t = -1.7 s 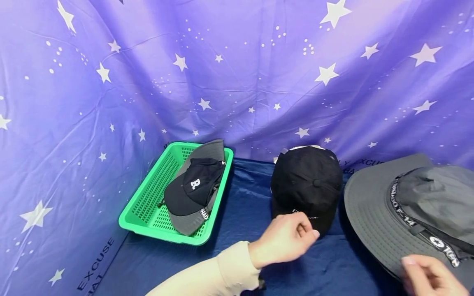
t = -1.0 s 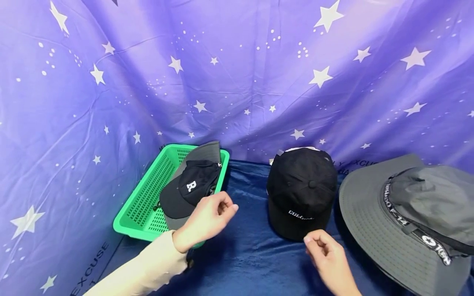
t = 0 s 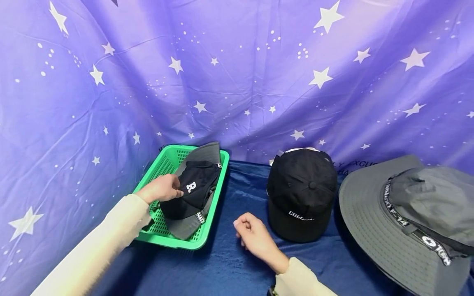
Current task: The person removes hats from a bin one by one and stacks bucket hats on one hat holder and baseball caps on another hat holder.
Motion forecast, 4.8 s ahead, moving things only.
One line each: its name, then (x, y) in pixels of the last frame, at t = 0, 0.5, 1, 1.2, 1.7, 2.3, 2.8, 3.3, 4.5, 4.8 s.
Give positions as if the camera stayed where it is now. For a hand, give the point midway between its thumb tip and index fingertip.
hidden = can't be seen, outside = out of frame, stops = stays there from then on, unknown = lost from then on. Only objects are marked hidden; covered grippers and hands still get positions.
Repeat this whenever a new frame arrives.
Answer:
dark navy baseball cap with white R: (190, 188) (190, 188) (190, 188) (191, 188) (191, 188) (190, 188) (182, 185) (185, 180) (213, 172) (227, 184)
left hand: (187, 191) (187, 189) (186, 185) (186, 185) (188, 187) (182, 185) (171, 174) (172, 168) (188, 168) (200, 186)
right hand: (242, 226) (221, 220) (215, 220) (215, 220) (215, 219) (215, 219) (214, 220) (214, 220) (239, 203) (260, 191)

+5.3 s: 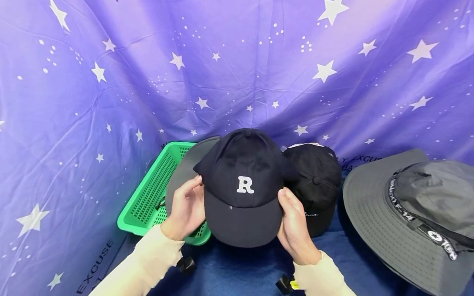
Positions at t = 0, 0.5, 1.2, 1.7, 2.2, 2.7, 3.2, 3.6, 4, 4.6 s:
dark navy baseball cap with white R: (244, 186) (267, 190) (304, 188) (312, 189) (312, 191) (308, 192) stops
left hand: (213, 177) (231, 162) (267, 146) (284, 155) (288, 154) (287, 152) (286, 153) (284, 156) (279, 175) (279, 185)
right hand: (284, 193) (314, 192) (361, 165) (355, 165) (348, 169) (350, 174) (351, 176) (351, 184) (342, 212) (340, 211)

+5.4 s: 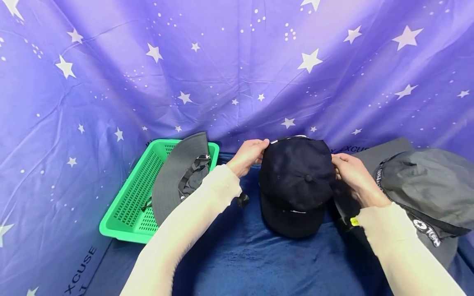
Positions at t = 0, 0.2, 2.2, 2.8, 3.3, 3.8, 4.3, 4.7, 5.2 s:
left hand: (276, 146) (278, 146) (271, 154) (273, 172) (264, 189) (248, 199) (209, 195) (188, 195) (172, 195)

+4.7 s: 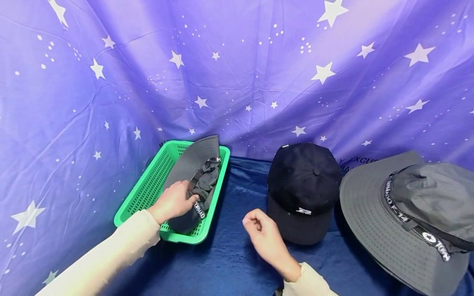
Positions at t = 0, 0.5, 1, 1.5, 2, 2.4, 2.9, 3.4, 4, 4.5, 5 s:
gray bucket hat with lettered band: (196, 179) (196, 179) (195, 184) (196, 183) (196, 182) (196, 179) (193, 174) (188, 164) (210, 173) (223, 183) (243, 192)
left hand: (199, 195) (184, 194) (184, 185) (187, 189) (173, 180) (171, 172) (172, 159) (154, 148) (159, 153) (177, 174) (191, 174)
right hand: (251, 223) (225, 226) (215, 224) (213, 225) (213, 226) (214, 226) (213, 226) (235, 213) (239, 202) (260, 192) (296, 198)

